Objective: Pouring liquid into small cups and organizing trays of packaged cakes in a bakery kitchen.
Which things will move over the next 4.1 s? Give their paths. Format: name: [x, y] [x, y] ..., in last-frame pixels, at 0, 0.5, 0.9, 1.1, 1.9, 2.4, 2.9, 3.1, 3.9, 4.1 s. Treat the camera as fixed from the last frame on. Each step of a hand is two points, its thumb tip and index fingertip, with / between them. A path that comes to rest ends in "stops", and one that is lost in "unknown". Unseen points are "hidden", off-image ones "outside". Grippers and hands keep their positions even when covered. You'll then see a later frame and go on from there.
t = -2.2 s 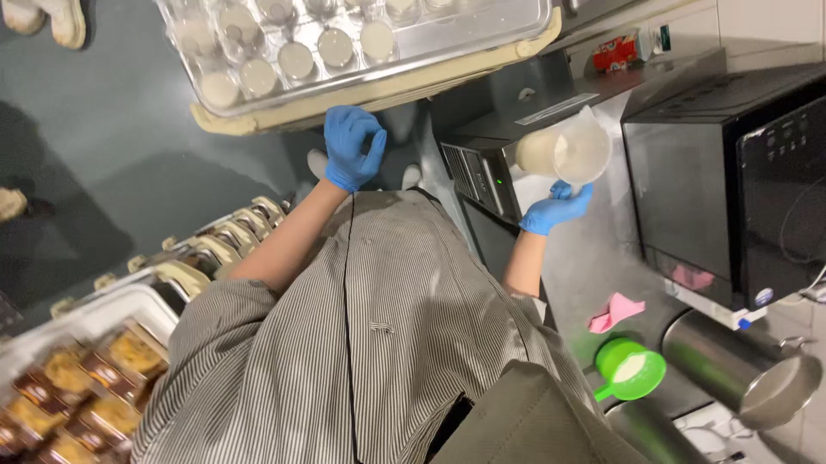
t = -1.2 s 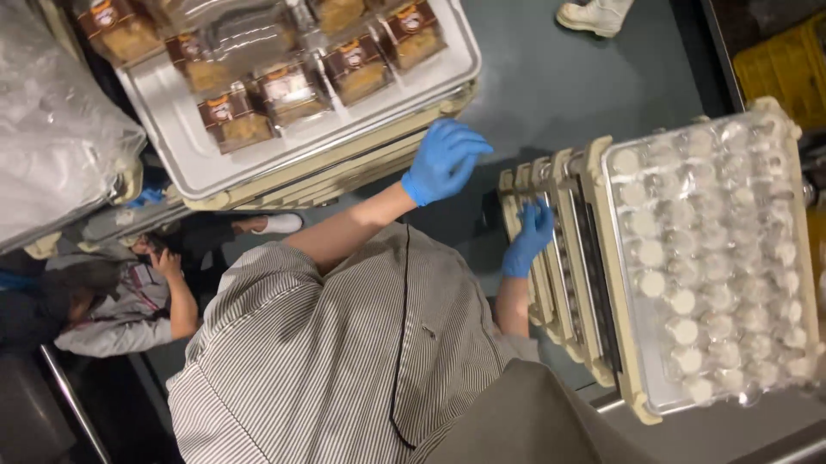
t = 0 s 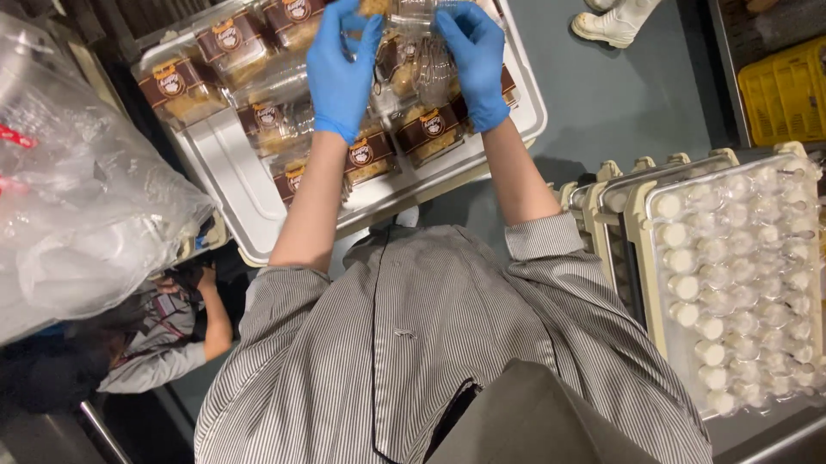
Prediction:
stack of clear lidded cups: [421, 39] [505, 101] [630, 228] [663, 294] [662, 287] [679, 286] [696, 323] [697, 328] [673, 306] [672, 304]
small clear plastic cup: hidden hidden hidden [646, 331] [691, 341] [688, 341] [697, 353] stops
small clear plastic cup: hidden hidden hidden hidden hidden hidden hidden [671, 348] [686, 365] [703, 374]
left hand: [390, 30]/outside [500, 155]/[511, 109] [609, 271]/[635, 248] [645, 319]/[657, 300] [661, 300]/[668, 287] [681, 297]/[686, 285] [685, 326]/[687, 320] [692, 335]/[692, 328] [682, 307]/[679, 308] [680, 305]/[678, 306]
right hand: [442, 25]/[438, 19] [527, 175]/[516, 151] [611, 282]/[618, 274] [664, 344]/[666, 337] [673, 331]/[682, 331] [671, 332]/[680, 331] [682, 361]/[703, 354] [693, 368]/[693, 362] [682, 358]/[695, 363] [697, 367]/[712, 372]

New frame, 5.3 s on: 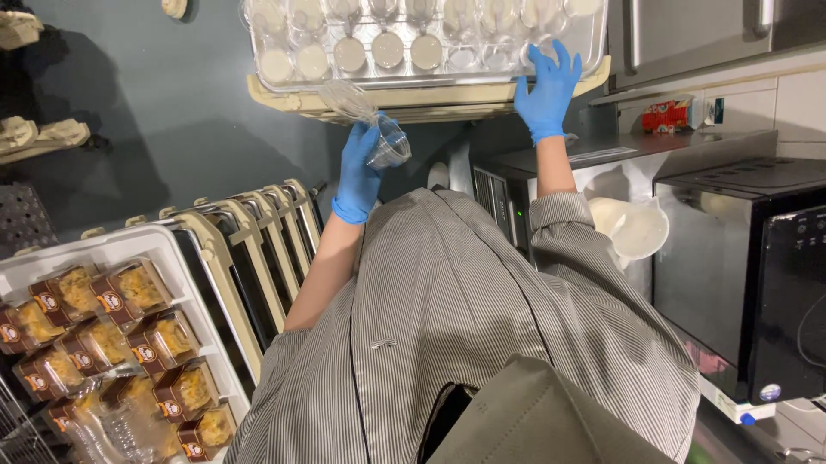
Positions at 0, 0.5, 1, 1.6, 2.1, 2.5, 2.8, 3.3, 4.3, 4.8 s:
translucent measuring pitcher: [630, 228] [630, 228] [630, 228] [630, 228] [630, 228] [630, 228] [580, 149] [514, 89] [503, 71] [505, 72]
stack of clear lidded cups: [372, 126] [399, 101] [383, 131] [359, 138] [390, 164] [402, 157] [382, 162] [353, 162] [338, 163] [336, 162]
small clear plastic cup: hidden [418, 143] [583, 54] [575, 55] hidden hidden hidden hidden hidden hidden
left hand: [372, 132]/[380, 115] [416, 124]/[415, 105] [385, 135]/[391, 118] [356, 141]/[369, 120] [396, 168]/[406, 161] [414, 161]/[423, 156] [395, 163]/[402, 156] [366, 160]/[373, 152] [349, 159]/[358, 150] [347, 160]/[356, 151]
right hand: [519, 79]/[528, 53] [424, 152]/[419, 144] [586, 35]/[591, 35] [563, 74]/[580, 45] [605, 283]/[614, 286] [614, 242]/[607, 239] [609, 183]/[594, 191] [541, 69]/[552, 70] [519, 45]/[538, 55] [522, 45]/[545, 61]

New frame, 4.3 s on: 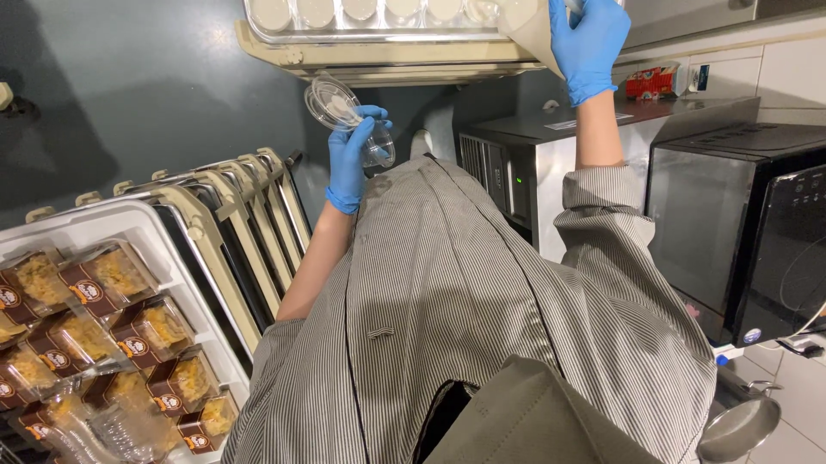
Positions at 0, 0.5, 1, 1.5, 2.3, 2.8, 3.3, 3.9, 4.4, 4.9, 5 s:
translucent measuring pitcher: [536, 26] [536, 26] [560, 37] [577, 37] [574, 25] [572, 35] [566, 34] [586, 29] [608, 29] [599, 15] [597, 16]
stack of clear lidded cups: [355, 125] [353, 124] [354, 125] [364, 123] [361, 121] [362, 119] [369, 120] [374, 115] stops
left hand: [368, 120]/[377, 111] [366, 121]/[375, 112] [366, 121]/[376, 112] [376, 117]/[386, 109] [373, 116]/[383, 107] [375, 116]/[384, 108] [383, 117]/[392, 108] [386, 113]/[395, 103] [395, 109]/[404, 97] stops
right hand: outside/[570, 10] outside/[575, 17] [613, 8]/[606, 13] [599, 10]/[614, 26] [595, 2]/[608, 3] [601, 7]/[615, 21] [584, 14]/[599, 27] [628, 3]/[629, 13] [631, 8]/[646, 21] [614, 4]/[631, 9] [612, 4]/[628, 11]

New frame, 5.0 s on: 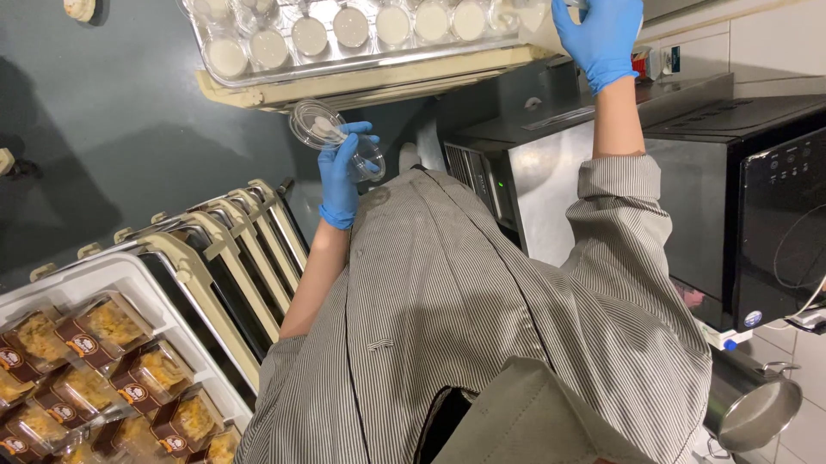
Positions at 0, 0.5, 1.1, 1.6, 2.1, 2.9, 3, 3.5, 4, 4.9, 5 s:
translucent measuring pitcher: [545, 21] [548, 26] [533, 24] [548, 29] [550, 19] [611, 184] [611, 187] hidden hidden [605, 184] [605, 184]
stack of clear lidded cups: [341, 142] [339, 143] [337, 146] [328, 142] [298, 132] [370, 119] [373, 114] [163, 168] [137, 382] hidden hidden
left hand: [352, 137]/[362, 126] [351, 139]/[360, 129] [349, 143]/[358, 133] [359, 152]/[346, 123] [327, 147]/[308, 111] [367, 127]/[382, 107] [369, 120]/[385, 103] [168, 178]/[150, 177] [122, 392]/[128, 397] [442, 212]/[439, 217] [489, 229]/[490, 233]
right hand: [559, 6]/[577, 11] [545, 18]/[563, 17] [537, 39]/[548, 35] [554, 31]/[562, 22] outside [636, 222]/[614, 217] [629, 225]/[608, 219] [493, 110]/[476, 115] [368, 64]/[359, 66] [457, 224]/[455, 219] [469, 253]/[467, 251]

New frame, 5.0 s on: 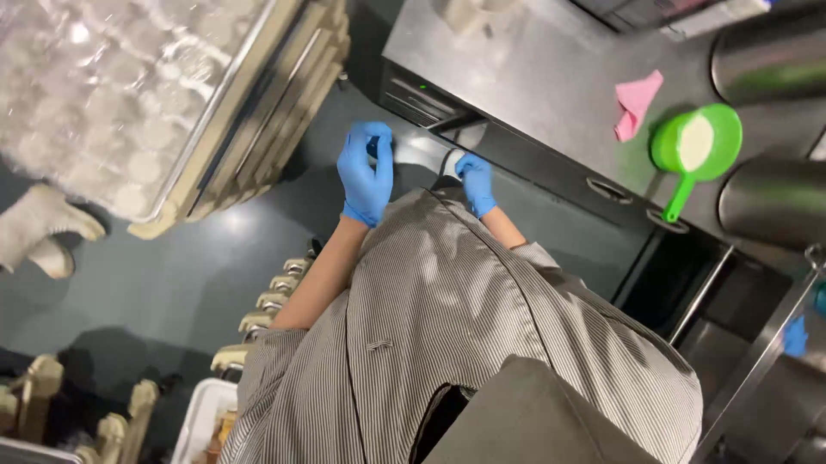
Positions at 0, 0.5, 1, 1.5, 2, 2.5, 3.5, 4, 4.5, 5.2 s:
translucent measuring pitcher: [480, 13] [480, 13] [571, 9] [692, 78] [708, 82] [730, 81] [742, 70] [732, 63] [687, 58] [649, 52]
green plastic scoop: [696, 142] [696, 142] [720, 135] [776, 118] [783, 117] [798, 111] [800, 85] [785, 87] [722, 85] [680, 64]
left hand: [384, 134]/[386, 137] [489, 29]/[471, 29] [553, 64]/[549, 75] [655, 111]/[639, 115] [672, 112]/[660, 114] [687, 113]/[671, 121] [693, 104]/[680, 108] [690, 96]/[676, 98] [659, 86]/[647, 91] [611, 74]/[602, 80]
right hand: [457, 168]/[451, 168] [685, 179]/[689, 188] [687, 171]/[679, 168] [760, 153]/[752, 150] [766, 147]/[763, 148] [780, 144]/[788, 141] [773, 137]/[801, 121] [763, 133]/[792, 115] [722, 124]/[746, 107] [684, 99]/[700, 83]

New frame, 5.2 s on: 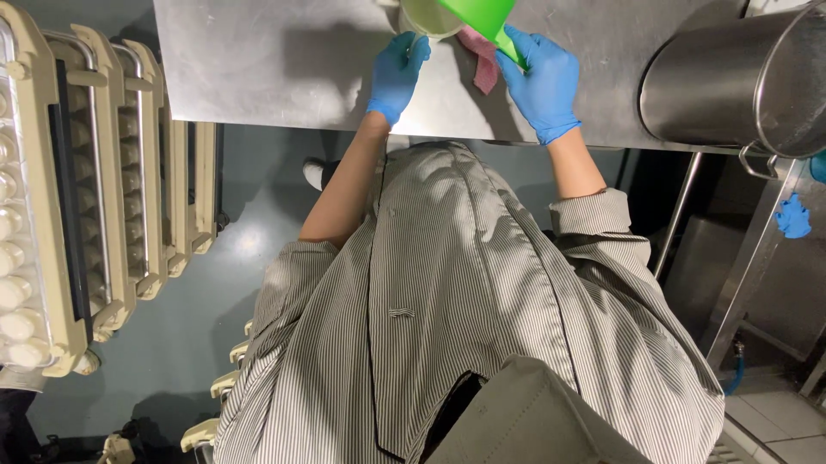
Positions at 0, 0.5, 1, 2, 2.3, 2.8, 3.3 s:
green plastic scoop: [475, 13] [472, 21] [485, 14] outside outside outside outside
pink cloth: [481, 59] [480, 57] [474, 52] [486, 102] [356, 18] outside [559, 24]
left hand: [424, 41]/[423, 49] [489, 84]/[485, 60] [475, 78]/[471, 49] [473, 116]/[484, 103] [347, 51]/[333, 23] outside [521, 23]/outside
right hand: [498, 54]/[507, 28] [501, 50]/[502, 25] [505, 43]/[510, 15] [500, 46]/[508, 20] [503, 59]/[508, 40] [537, 43]/[533, 23] [576, 61]/[571, 53]

